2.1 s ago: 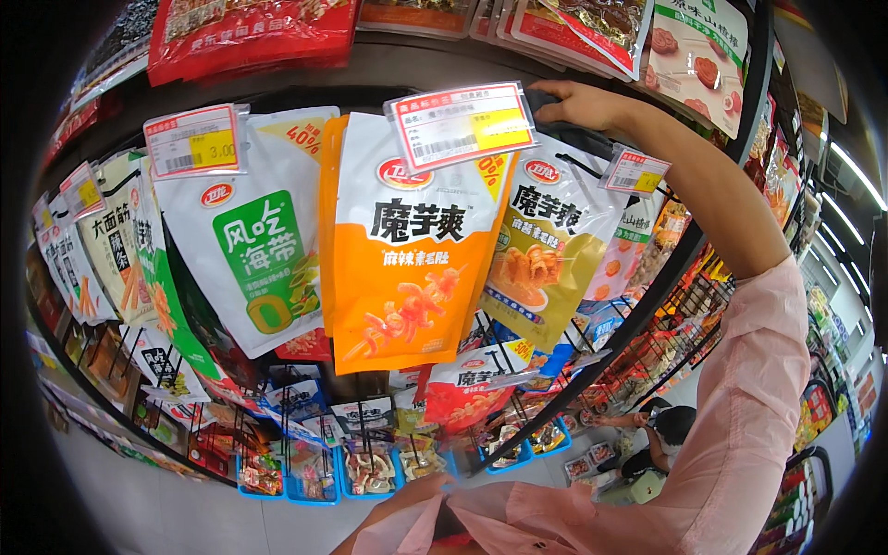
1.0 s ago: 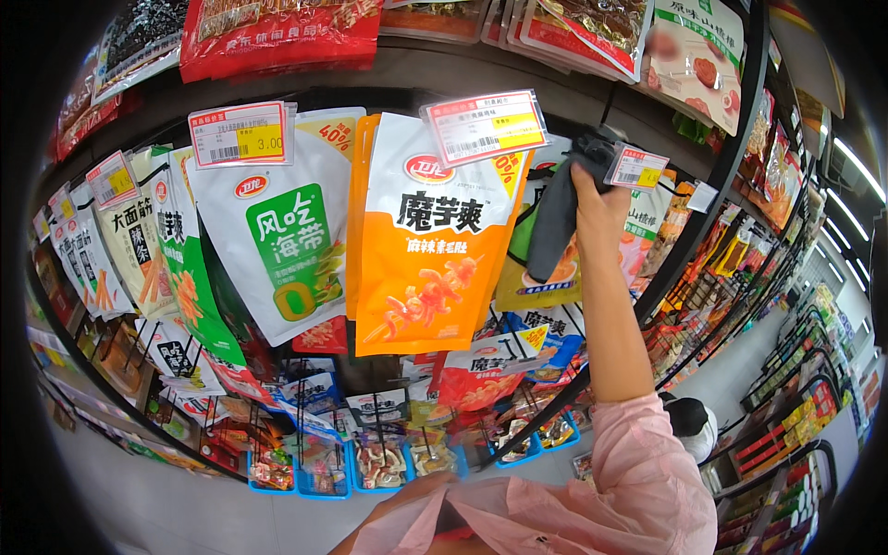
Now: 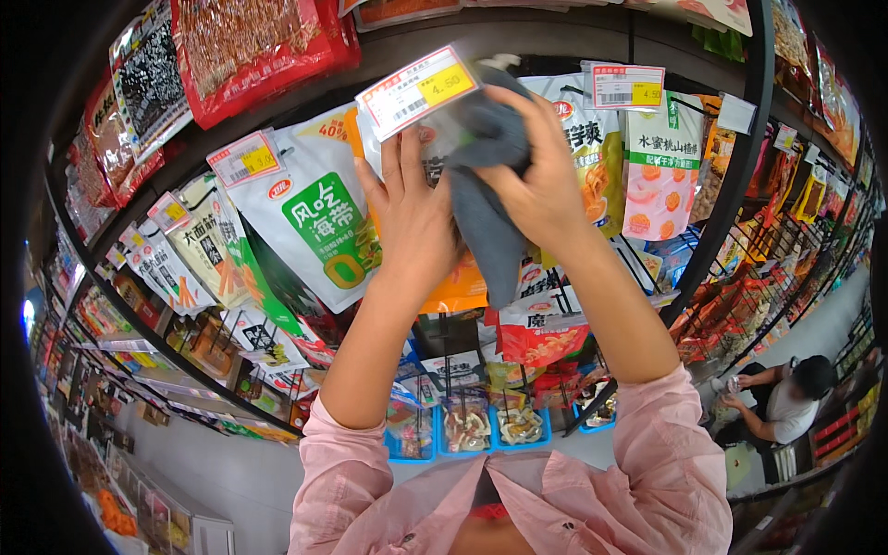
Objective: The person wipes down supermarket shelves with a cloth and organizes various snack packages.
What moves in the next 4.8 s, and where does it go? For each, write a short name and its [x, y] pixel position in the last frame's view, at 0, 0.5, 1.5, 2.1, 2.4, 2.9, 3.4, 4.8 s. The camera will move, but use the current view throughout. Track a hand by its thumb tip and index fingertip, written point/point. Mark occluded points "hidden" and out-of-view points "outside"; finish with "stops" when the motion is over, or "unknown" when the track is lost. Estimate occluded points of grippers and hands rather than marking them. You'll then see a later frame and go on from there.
gray and green cleaning cloth: [488, 187] [496, 177] [487, 144] [476, 113] [529, 153] [399, 286] [372, 154] [328, 266]
orange and white konjac snack bags: [437, 229] [443, 217] [430, 221] [437, 223] [461, 211] [451, 197] stops
white and green kelp snack bags: [316, 215] [316, 215] [316, 215] [316, 215] [316, 215] [315, 222] [310, 227] [343, 189]
left hand: [460, 200]/[445, 146] [440, 167]/[433, 122] [439, 170]/[441, 139] [456, 179]/[459, 131] [448, 204]/[452, 160] [333, 199]/[329, 152] [330, 204]/[328, 167] [307, 159]/[292, 122]
right hand: [473, 165]/[485, 107] [474, 112]/[476, 73] [463, 57]/[459, 54] [467, 36]/[441, 46] [577, 115]/[532, 106] [406, 208]/[391, 225] [321, 91]/[330, 79] [331, 291]/[348, 261]

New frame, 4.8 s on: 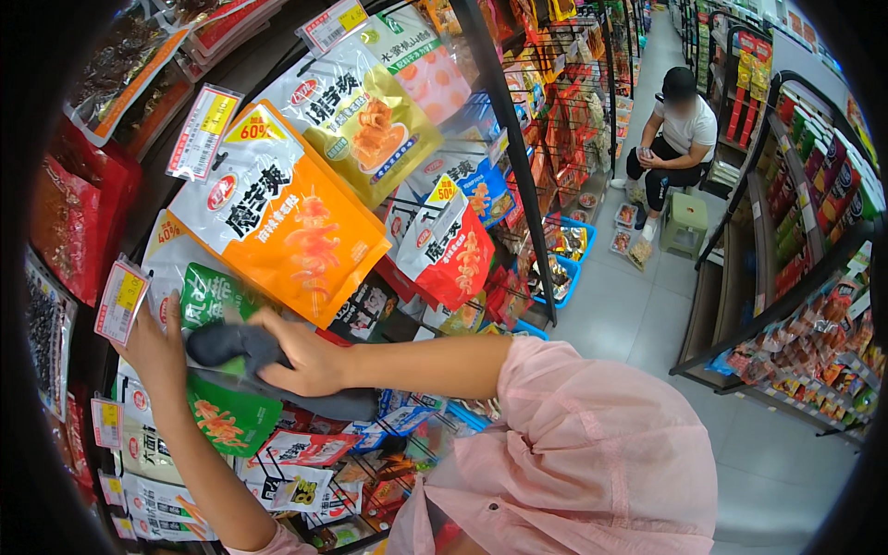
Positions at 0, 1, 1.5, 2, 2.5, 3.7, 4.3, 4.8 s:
gray and green cleaning cloth: [243, 354] [385, 392] [403, 399] [422, 404] [427, 398] [461, 392] [485, 444] [539, 436]
white and green kelp snack bags: [205, 294] [220, 320] [218, 312] [223, 317] [217, 315] stops
left hand: [164, 298]/[131, 279] [143, 302]/[127, 281] [148, 284]/[130, 269] [144, 291]/[133, 277] [142, 300]/[132, 285] [434, 410]/[440, 390] [465, 464]/[456, 443] [513, 440]/[525, 422]
right hand: [263, 371]/[253, 335] [365, 396]/[349, 378] [382, 404]/[369, 386] [402, 412]/[389, 395] [409, 401]/[397, 384] [473, 410]/[437, 384] [498, 409]/[494, 409] [505, 408]/[502, 415]

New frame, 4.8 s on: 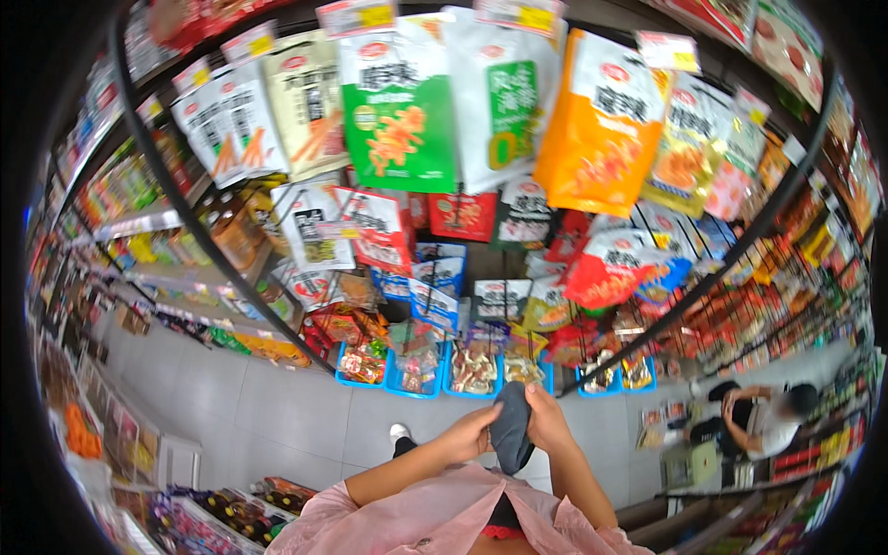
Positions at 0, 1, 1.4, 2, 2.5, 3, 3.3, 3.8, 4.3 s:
gray and green cleaning cloth: [512, 427] [521, 48] outside [405, 11] [403, 10] [409, 11] [403, 4] [429, 1] outside
cream spicy strip snack bags: [308, 108] [308, 108] [319, 105] [322, 105] [320, 102] [327, 109] [326, 103] [332, 103] [343, 99]
left hand: [499, 407]/[514, 409] [359, 94]/[334, 42] [391, 57]/[370, 19] [398, 58]/[373, 43] [394, 60]/[368, 32] [406, 54]/[377, 29] [394, 53]/[368, 14] [419, 56]/[405, 22] [437, 53]/[426, 24]
right hand: [528, 384]/[515, 386] outside outside [393, 22]/[405, 12] [370, 14]/[383, 28] [385, 20]/[397, 21] [392, 3]/outside outside outside

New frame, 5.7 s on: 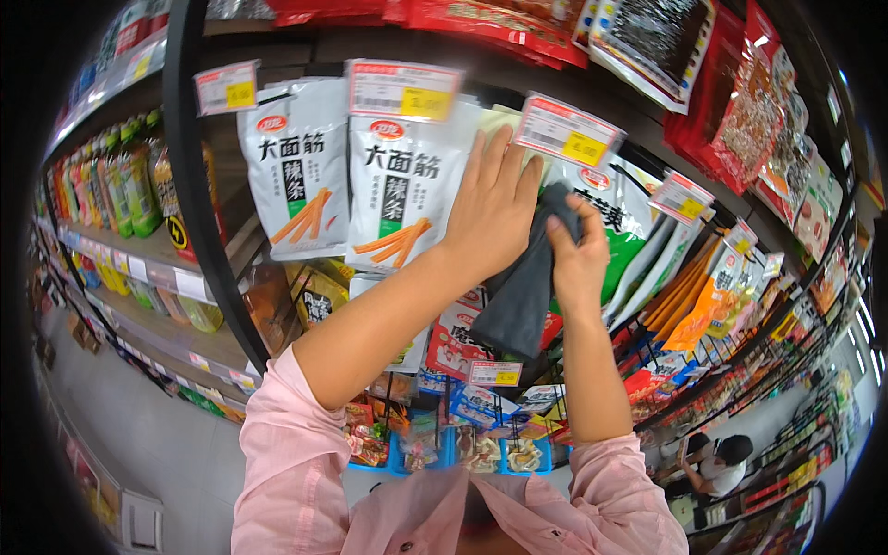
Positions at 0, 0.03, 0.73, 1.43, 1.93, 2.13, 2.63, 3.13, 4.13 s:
gray and green cleaning cloth: [527, 277] [531, 269] [550, 147] [537, 182] [535, 249] [531, 309] [550, 353] [593, 387] [515, 477]
cream spicy strip snack bags: [511, 194] [511, 186] [522, 164] [520, 197] [513, 196] [515, 191] [473, 219] [499, 210] [508, 209]
left hand: [528, 202]/[535, 158] [523, 194]/[528, 151] [523, 166]/[513, 127] [527, 160]/[513, 105] [525, 145]/[519, 116] [527, 138]/[527, 113] [506, 139]/[501, 127] [520, 157]/[511, 120] [511, 489]/[511, 448]
right hand: [550, 220]/[566, 201] [552, 206]/[568, 187] [541, 157]/[551, 136] [528, 115]/[528, 105] [573, 217]/[594, 193] [574, 268]/[592, 247] [577, 341]/[584, 314] [620, 361]/[631, 343] [533, 478]/[535, 460]

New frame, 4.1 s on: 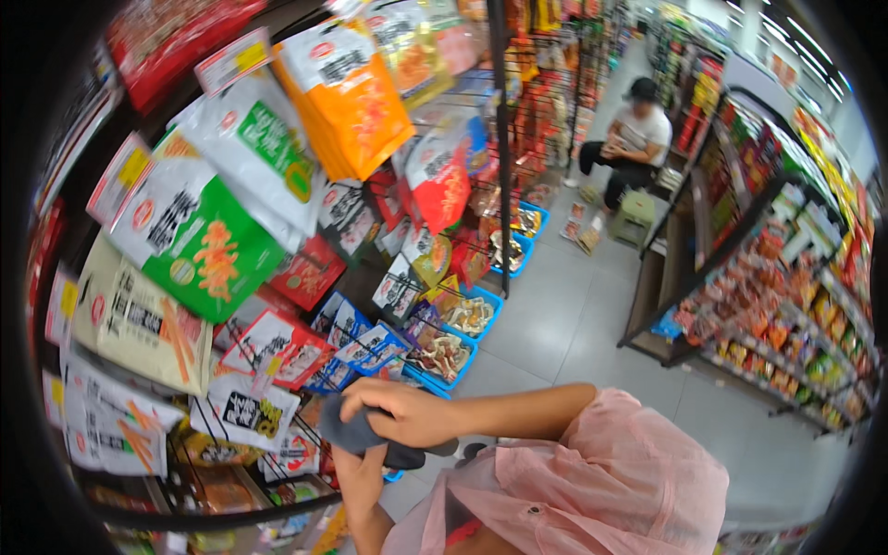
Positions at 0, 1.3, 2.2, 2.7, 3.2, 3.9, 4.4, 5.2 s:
gray and green cleaning cloth: [368, 427] [129, 387] [127, 386] [122, 299] [113, 365] [154, 432] [117, 458] [118, 374]
white spicy strip snack bags: [118, 400] [110, 334] [131, 309] [155, 324] [133, 332] [124, 354] stops
left hand: [384, 433]/[351, 402] [95, 349]/[65, 338] [94, 315]/[82, 316] [101, 310]/[77, 319] [98, 337]/[75, 343] [88, 370]/[88, 359] [97, 445]/[84, 443] [159, 485]/[139, 476]
right hand: [375, 416]/[351, 408] [87, 360]/[81, 323] [85, 356]/[80, 321] [79, 283]/[71, 268] [67, 327]/[56, 301] [132, 420]/[116, 390] unknown

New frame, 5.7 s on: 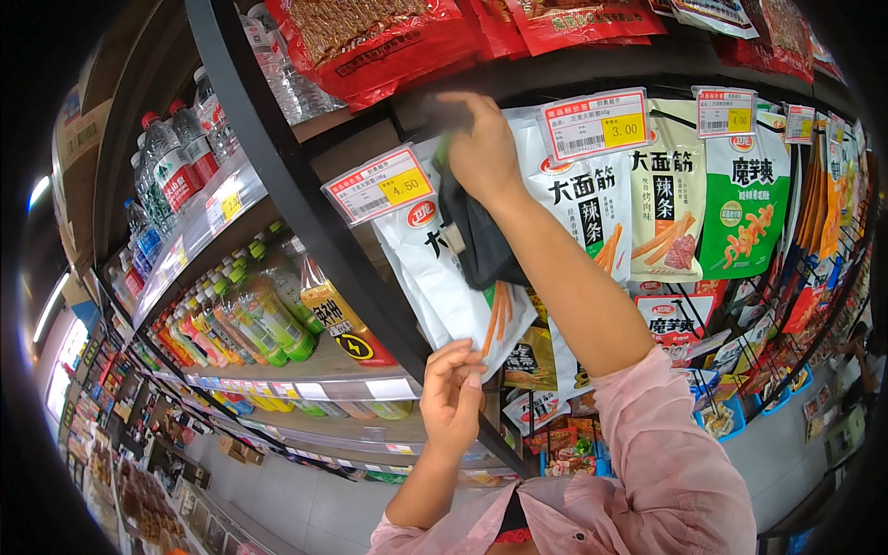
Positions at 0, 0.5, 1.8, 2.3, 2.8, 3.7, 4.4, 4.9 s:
gray and green cleaning cloth: [475, 222] [475, 245] [687, 399] [610, 370] [630, 453] [652, 464] [699, 476] [753, 422]
white spicy strip snack bags: [451, 271] [443, 245] [483, 252] stops
left hand: [475, 373]/[466, 349] [496, 321]/[469, 276] [535, 304]/[527, 275] [548, 424]/[537, 397] [514, 316]/[483, 302] [508, 353]/[491, 339] [669, 421]/[671, 398] [737, 459]/[751, 429]
right hand: [461, 135]/[443, 101] [434, 170]/[392, 145] [698, 373]/[690, 347] [626, 360]/[604, 351] [646, 441]/[641, 426] [661, 457]/[650, 444] [711, 458]/[712, 447] [729, 462]/[744, 429]

